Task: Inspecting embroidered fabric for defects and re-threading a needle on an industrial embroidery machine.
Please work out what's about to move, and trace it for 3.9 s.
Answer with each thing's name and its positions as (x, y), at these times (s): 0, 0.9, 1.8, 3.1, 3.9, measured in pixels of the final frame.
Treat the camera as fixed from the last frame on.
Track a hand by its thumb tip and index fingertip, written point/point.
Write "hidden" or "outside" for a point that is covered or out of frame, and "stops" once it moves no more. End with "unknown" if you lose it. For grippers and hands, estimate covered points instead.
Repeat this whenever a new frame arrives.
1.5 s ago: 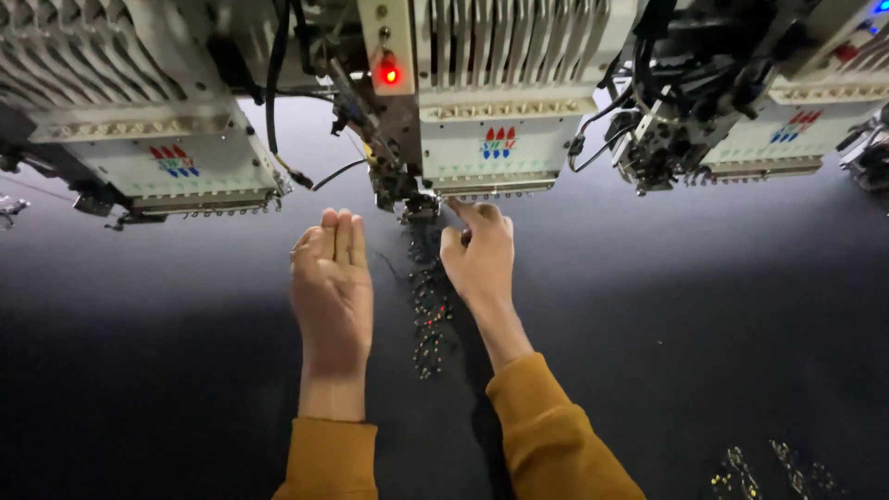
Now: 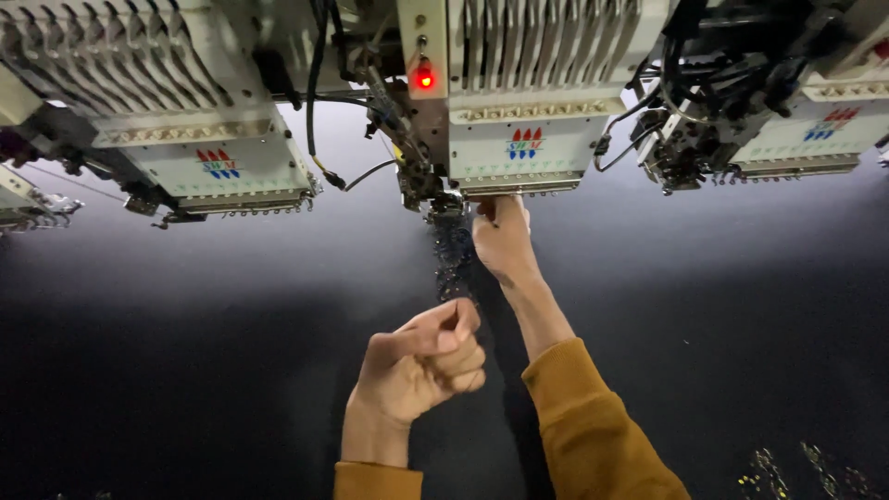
left hand: (456, 343)/(457, 340) (453, 316)/(448, 315) unknown
right hand: (488, 224)/(495, 223) (470, 179)/(481, 202) unknown

